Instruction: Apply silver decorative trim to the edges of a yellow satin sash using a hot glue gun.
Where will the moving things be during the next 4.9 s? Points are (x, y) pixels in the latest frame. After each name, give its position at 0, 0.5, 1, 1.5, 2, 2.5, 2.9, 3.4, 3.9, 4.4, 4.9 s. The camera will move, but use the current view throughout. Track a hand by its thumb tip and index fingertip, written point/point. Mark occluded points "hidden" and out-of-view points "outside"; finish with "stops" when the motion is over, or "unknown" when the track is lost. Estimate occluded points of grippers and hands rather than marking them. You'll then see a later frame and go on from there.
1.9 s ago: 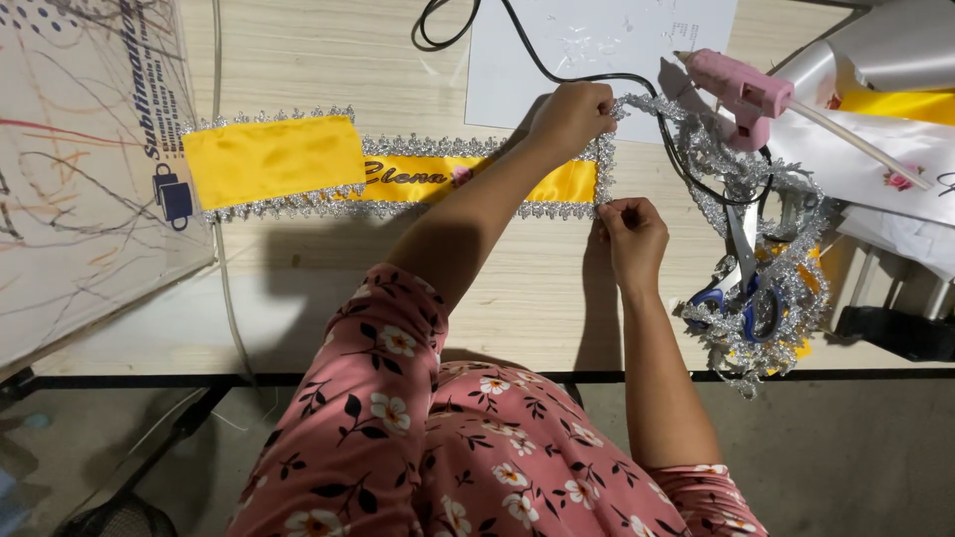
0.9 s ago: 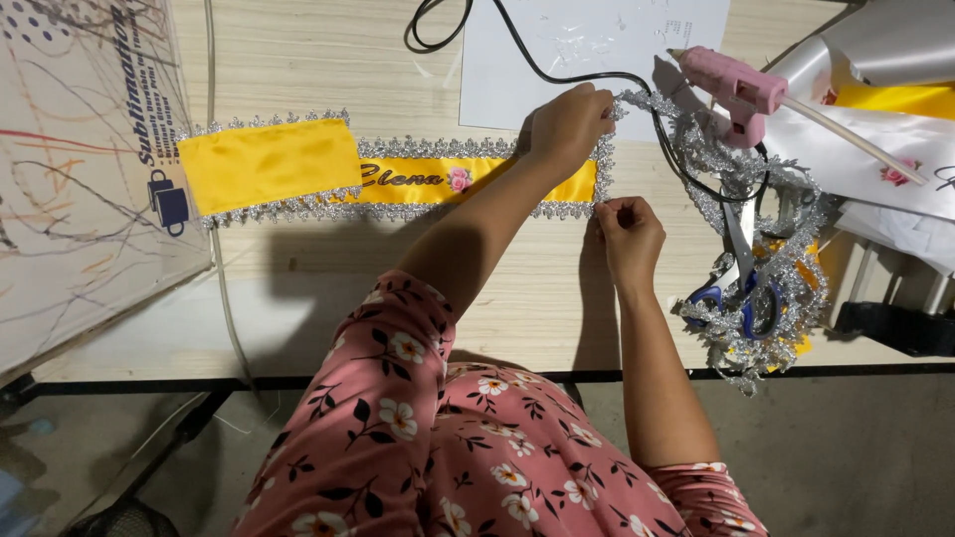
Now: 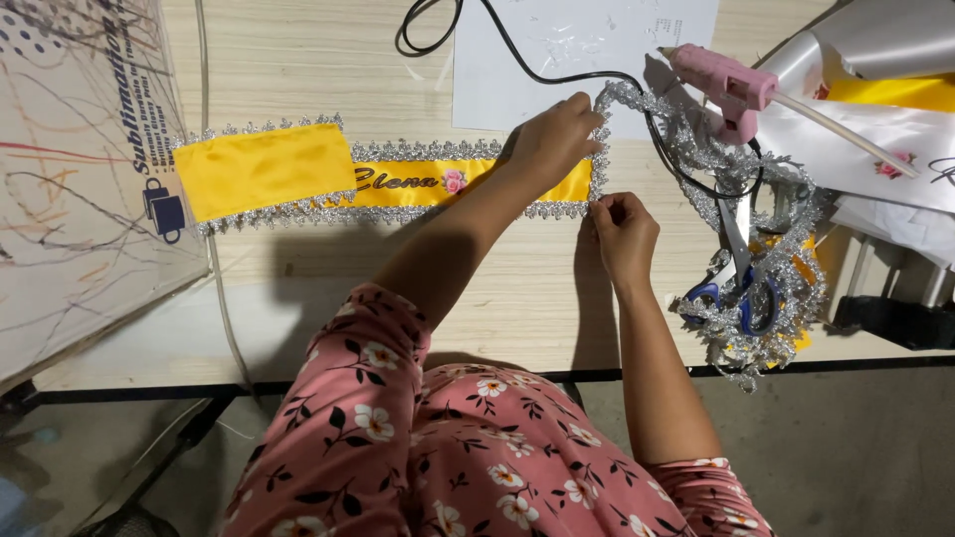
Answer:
left hand: (597, 147)/(597, 126) (599, 145)/(596, 126) (593, 140)/(597, 114) (599, 148)/(596, 117) (565, 165)/(596, 154) (563, 169)/(593, 158) (557, 241)/(574, 214) (562, 244)/(581, 214) (560, 243)/(577, 211) (556, 191)/(583, 166) (559, 186)/(587, 165)
right hand: (595, 202)/(599, 209) (592, 206)/(608, 190) (592, 208)/(592, 171) (590, 206)/(592, 169) (610, 194)/(604, 175) (599, 228)/(588, 208) (617, 184)/(603, 160) (601, 179)/(597, 152) (601, 220)/(597, 195) (593, 234)/(584, 216) (603, 234)/(584, 215)

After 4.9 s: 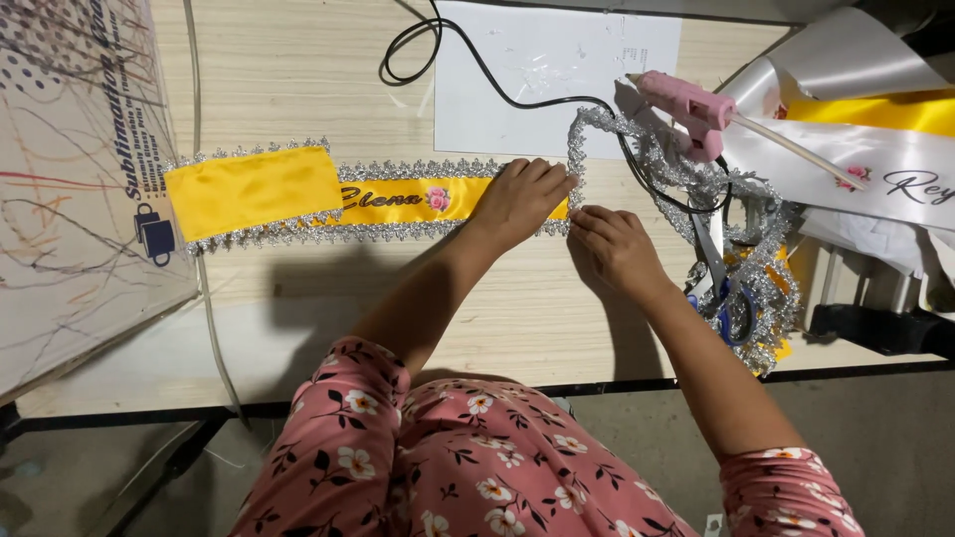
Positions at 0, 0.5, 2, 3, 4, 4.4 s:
left hand: (546, 196)/(573, 175) (551, 186)/(574, 167) (552, 246)/(561, 222) (561, 203)/(580, 171) (552, 199)/(577, 167) (552, 196)/(575, 165)
right hand: (591, 242)/(572, 223) (589, 241)/(581, 220) (613, 203)/(606, 190) (580, 243)/(578, 230) (568, 241)/(574, 230) (565, 238)/(569, 226)

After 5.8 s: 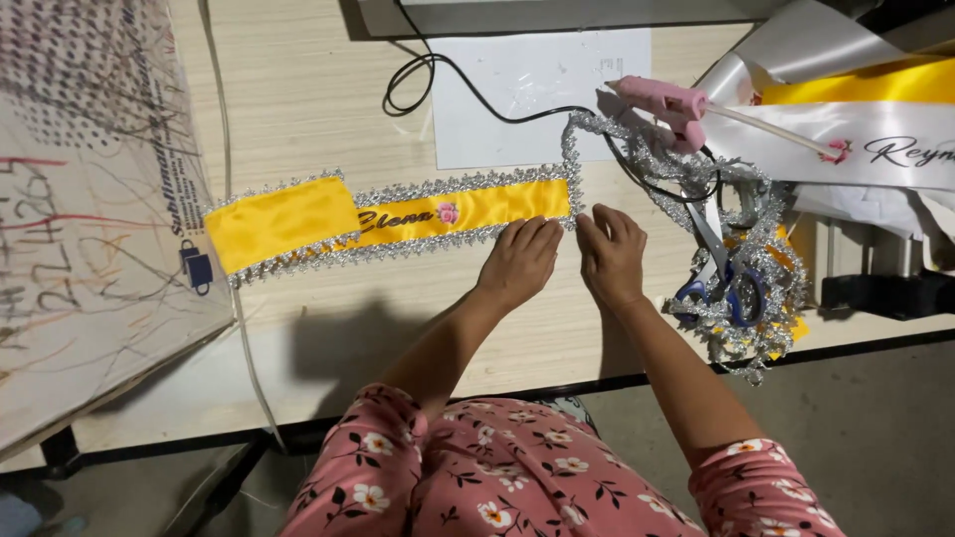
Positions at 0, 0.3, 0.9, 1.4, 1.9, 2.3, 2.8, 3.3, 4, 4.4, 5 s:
right hand: (586, 237)/(581, 217) (586, 237)/(582, 216) (589, 243)/(579, 220) (597, 237)/(592, 213) (594, 234)/(588, 214) (588, 235)/(580, 212) (610, 211)/(613, 205) (581, 231)/(584, 218) (610, 215)/(609, 219) (590, 229)/(581, 215) (594, 222)/(591, 216)

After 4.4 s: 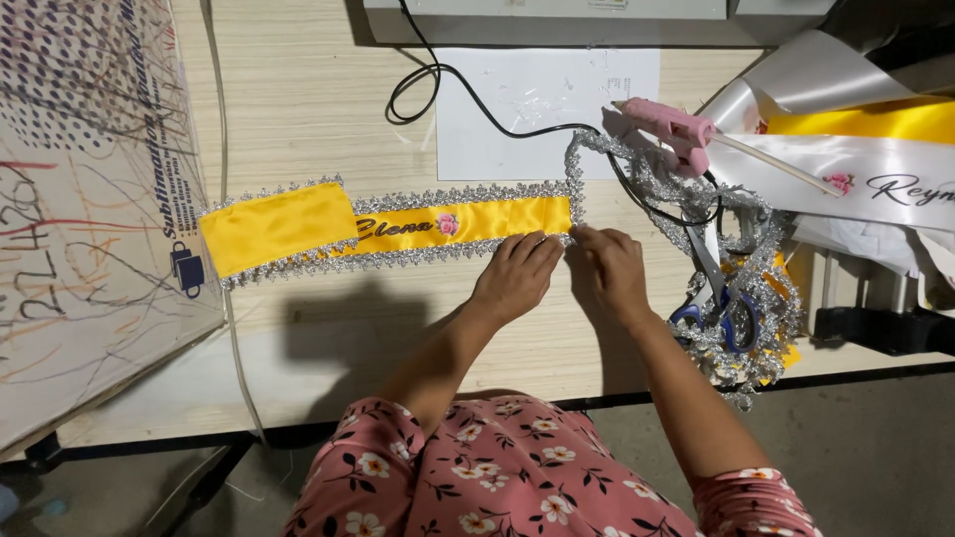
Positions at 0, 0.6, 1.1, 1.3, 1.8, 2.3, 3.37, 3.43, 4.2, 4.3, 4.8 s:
yellow satin sash: (388, 228) (388, 228) (388, 228) (388, 228) (388, 228) (388, 228) (372, 179) (365, 175) (364, 178) (365, 186) (384, 157)
silver decorative trim: (725, 273) (724, 274) (724, 274) (726, 274) (731, 271) (731, 271) (733, 243) (729, 241) (718, 251) (716, 257) (715, 277)
left hand: (548, 271)/(557, 243) (548, 269)/(558, 243) (548, 270)/(557, 243) (549, 270)/(557, 243) (549, 271)/(559, 244) (548, 259)/(555, 237) (322, 206)/(332, 206) (315, 194)/(326, 200) (287, 145)/(276, 140) (293, 143)/(282, 132) (349, 135)/(338, 136)
right hand: (590, 249)/(582, 234) (594, 243)/(592, 236) (593, 244)/(590, 229) (605, 235)/(601, 224) (614, 226)/(607, 216) (676, 196)/(683, 189) (569, 144)/(553, 129) (568, 147)/(549, 136) (566, 234)/(559, 228) (560, 250)/(556, 245) (563, 250)/(558, 239)

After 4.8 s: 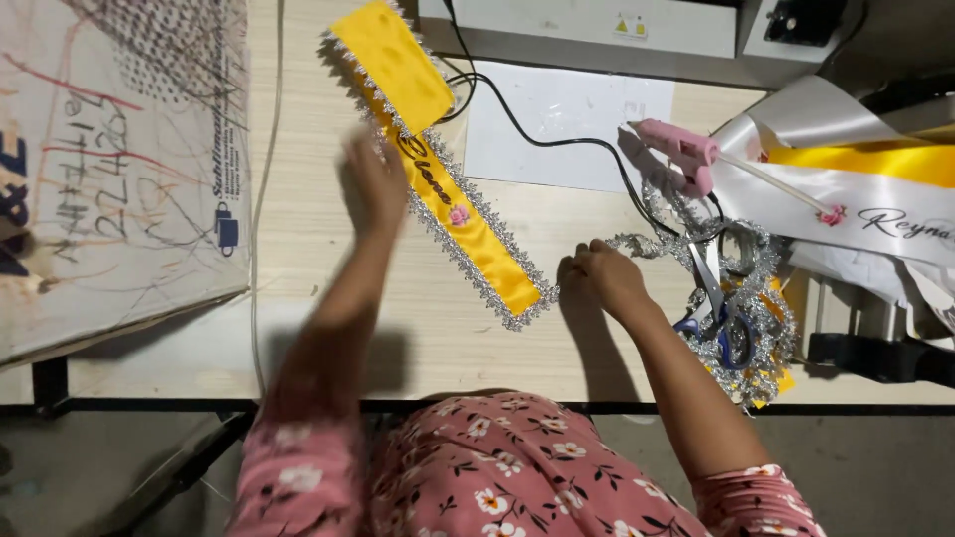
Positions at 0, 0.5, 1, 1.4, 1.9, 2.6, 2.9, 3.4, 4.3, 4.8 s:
yellow satin sash: (430, 172) (414, 166) (415, 148) (437, 132) (432, 132) (472, 133) (514, 133) (487, 138) (469, 143) (463, 138)
silver decorative trim: (722, 298) (719, 296) (722, 295) (729, 288) (727, 262) (703, 285) (769, 308) (781, 302) (739, 305) (727, 300)
blue-handled scissors: (718, 315) (718, 315) (718, 315) (718, 315) (710, 293) (711, 315) (786, 327) (910, 326) (822, 309) (849, 296)
left hand: (397, 151)/(387, 152) (462, 306)/(461, 298) (518, 261)/(509, 243) (491, 232)/(484, 231) (494, 236)/(490, 235) (499, 232)/(499, 232) (508, 216)/(507, 219) (465, 230)/(468, 224) (440, 239)/(440, 237) (443, 233)/(442, 231)
right hand: (578, 272)/(574, 261) (503, 270)/(514, 273) (501, 185)/(512, 191) (642, 227)/(639, 231) (694, 326)/(719, 322) (700, 346)/(705, 318) (787, 370)/(775, 351) (894, 364)/(896, 322) (812, 344)/(803, 318) (846, 340)/(803, 328)

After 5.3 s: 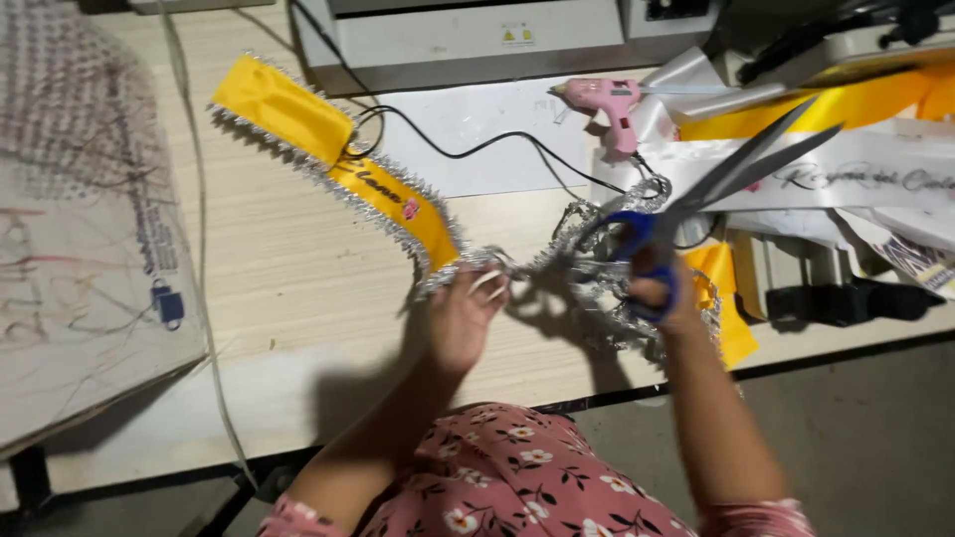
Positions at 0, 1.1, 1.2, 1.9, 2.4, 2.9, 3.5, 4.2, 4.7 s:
yellow satin sash: (363, 175) (350, 187) (352, 185) (341, 194) (353, 194) (356, 195) stops
silver decorative trim: (609, 273) (581, 286) (582, 286) (569, 290) (579, 289) stops
blue-handled scissors: (679, 216) (504, 347) (499, 342) (512, 340) (497, 330) stops
left hand: (459, 269)/(472, 270) (462, 274)/(457, 267) (465, 274)/(459, 268) (453, 275)/(451, 254) (472, 280)/(471, 269) (475, 284)/(483, 278) (483, 289)/(489, 287) (475, 289)/(480, 275) (476, 288)/(476, 278)
right hand: (640, 291)/(634, 234) (547, 406)/(517, 370) (538, 400)/(509, 361) (550, 403)/(529, 360) (532, 391)/(516, 349) stops

